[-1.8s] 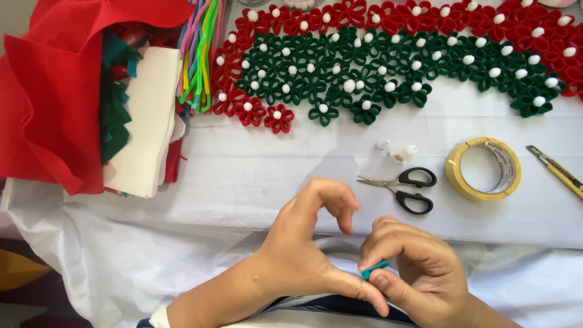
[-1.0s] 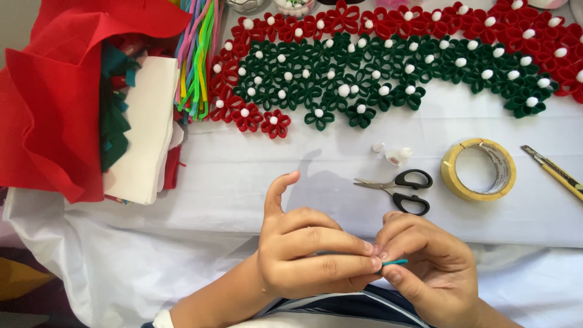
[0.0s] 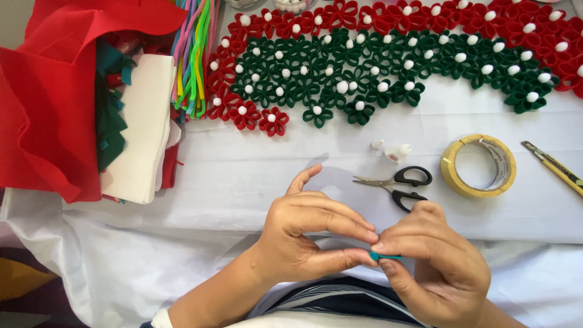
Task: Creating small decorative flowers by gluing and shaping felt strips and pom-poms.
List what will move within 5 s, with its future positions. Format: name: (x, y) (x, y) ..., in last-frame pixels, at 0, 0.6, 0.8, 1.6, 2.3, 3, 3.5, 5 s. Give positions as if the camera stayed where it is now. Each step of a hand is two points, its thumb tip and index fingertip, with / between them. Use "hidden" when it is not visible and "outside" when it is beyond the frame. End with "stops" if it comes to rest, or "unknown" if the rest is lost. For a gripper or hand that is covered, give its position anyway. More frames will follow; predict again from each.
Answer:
small teal strip: (382, 256) (386, 255) (381, 254) (386, 260) (375, 249) (367, 253) (378, 259) (371, 238)
left hand: (370, 267)/(363, 246) (374, 246)/(377, 244) (372, 248)/(372, 240) (378, 265)/(371, 250) (368, 252)/(361, 245) (377, 262)/(354, 242) (380, 253)/(380, 259) (370, 252)/(365, 236)
right hand: (379, 265)/(378, 250) (380, 265)/(374, 253) (379, 263)/(374, 253) (385, 265)/(390, 258) (386, 255)/(377, 242) (377, 275)/(362, 249) (385, 281)/(366, 259) (408, 187)/(422, 164)

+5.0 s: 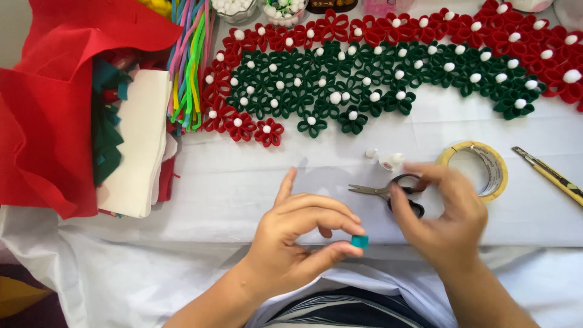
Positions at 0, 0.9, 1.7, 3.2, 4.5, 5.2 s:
small teal strip: (360, 241) (356, 263) stops
small white glue bottle: (392, 162) (418, 255) (419, 257) (418, 261) (419, 266) (423, 264)
left hand: (359, 255)/(354, 239) (351, 277)/(347, 258) (354, 278)/(352, 259) stops
right hand: (397, 190)/(410, 167) (431, 269)/(435, 240) (436, 265)/(439, 260) (435, 276)/(438, 270) (435, 283)/(438, 278) (439, 273)/(450, 271)

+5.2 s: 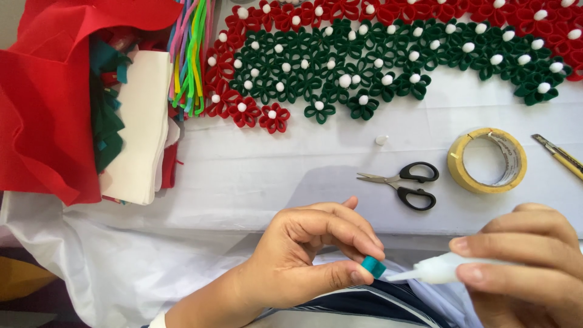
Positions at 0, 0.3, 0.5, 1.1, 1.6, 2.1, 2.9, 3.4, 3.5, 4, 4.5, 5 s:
small teal strip: (373, 267) (370, 264) (367, 260) (361, 262) (370, 265) (377, 266) (373, 243) (375, 245) stops
small white glue bottle: (445, 269) (464, 237) (441, 178) (415, 152) stops
left hand: (368, 284)/(366, 261) (362, 279)/(361, 260) (360, 275)/(359, 253) (355, 274)/(354, 255) (363, 272)/(365, 255) (371, 275)/(371, 257) (366, 255)/(366, 235) (369, 260)/(370, 237) (371, 258)/(371, 236) (371, 257)/(371, 238) (370, 246)/(373, 230) (366, 240)/(373, 228)
right hand: (457, 274)/(470, 273) (466, 244)/(490, 221) (434, 197)/(441, 160) (409, 167)/(443, 127) (375, 270)/(364, 266) (375, 263)/(367, 259) (394, 243)/(379, 246) (389, 243)/(382, 246) (390, 241)/(384, 245) (391, 242)/(385, 248) (394, 246)/(381, 248) (385, 250)/(378, 244)

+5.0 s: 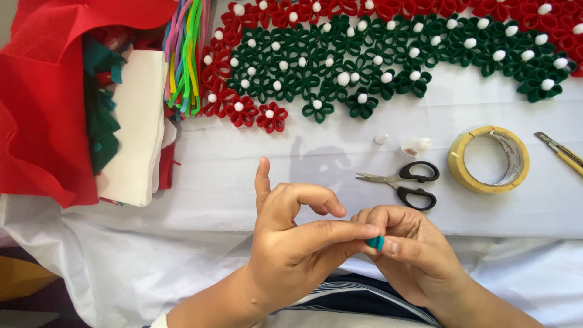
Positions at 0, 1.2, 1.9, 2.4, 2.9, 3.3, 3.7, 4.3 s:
left hand: (364, 238)/(370, 226) (353, 221)/(366, 215) (376, 241)/(374, 215) (370, 239)/(370, 227) (374, 251)/(370, 234) (374, 259)/(370, 237) (370, 245)/(369, 239) (375, 258)/(369, 238)
right hand: (383, 247)/(376, 241) (374, 246)/(369, 235) (385, 246)/(381, 233) (393, 248)/(375, 233) (393, 250)/(380, 236) (387, 253)/(382, 241) (386, 256)/(378, 242) (390, 259)/(385, 243)

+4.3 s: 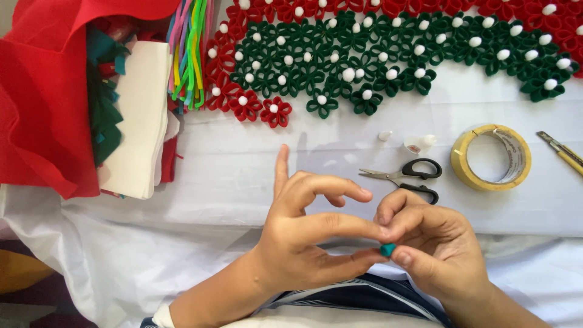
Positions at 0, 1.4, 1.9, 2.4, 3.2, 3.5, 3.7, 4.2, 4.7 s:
small teal strip: (387, 250) (364, 209) (342, 206) (329, 189) (309, 162) stops
red felt flower: (275, 112) (275, 112) (275, 112) (275, 112) (271, 118) (272, 116) (280, 124) (288, 158) (288, 163)
left hand: (381, 255)/(375, 235) (273, 289)/(280, 292) unknown
right hand: (395, 256)/(390, 240) (361, 222)/(357, 206) (344, 214)/(336, 202) (336, 163)/(329, 148) (303, 123)/(293, 110) (330, 148)/(312, 132) (296, 140)/(284, 115) (307, 177)/(304, 156) (314, 177)/(300, 151)

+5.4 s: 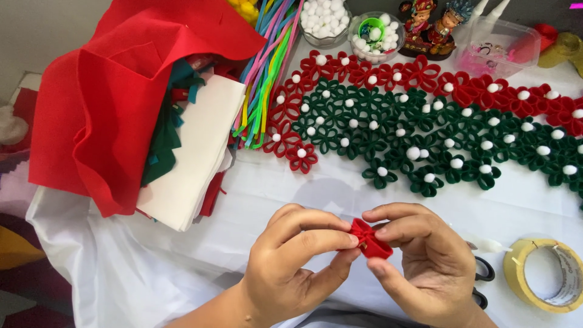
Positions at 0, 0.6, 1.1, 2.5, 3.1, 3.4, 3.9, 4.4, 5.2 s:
red felt flower: (367, 241) (361, 244) (358, 244) (357, 253) (363, 301) outside outside outside outside
black-handled scissors: (480, 279) (480, 279) (480, 279) (456, 271) (455, 297) outside outside outside outside
left hand: (354, 254)/(354, 242) (347, 256)/(342, 242) (357, 248)/(359, 243) (341, 298)/(309, 293) outside outside outside outside outside
right hand: (369, 267)/(381, 236) (375, 262)/(382, 248) (371, 266)/(378, 250) (463, 300)/(481, 280) (460, 320)/(479, 299) outside outside outside outside

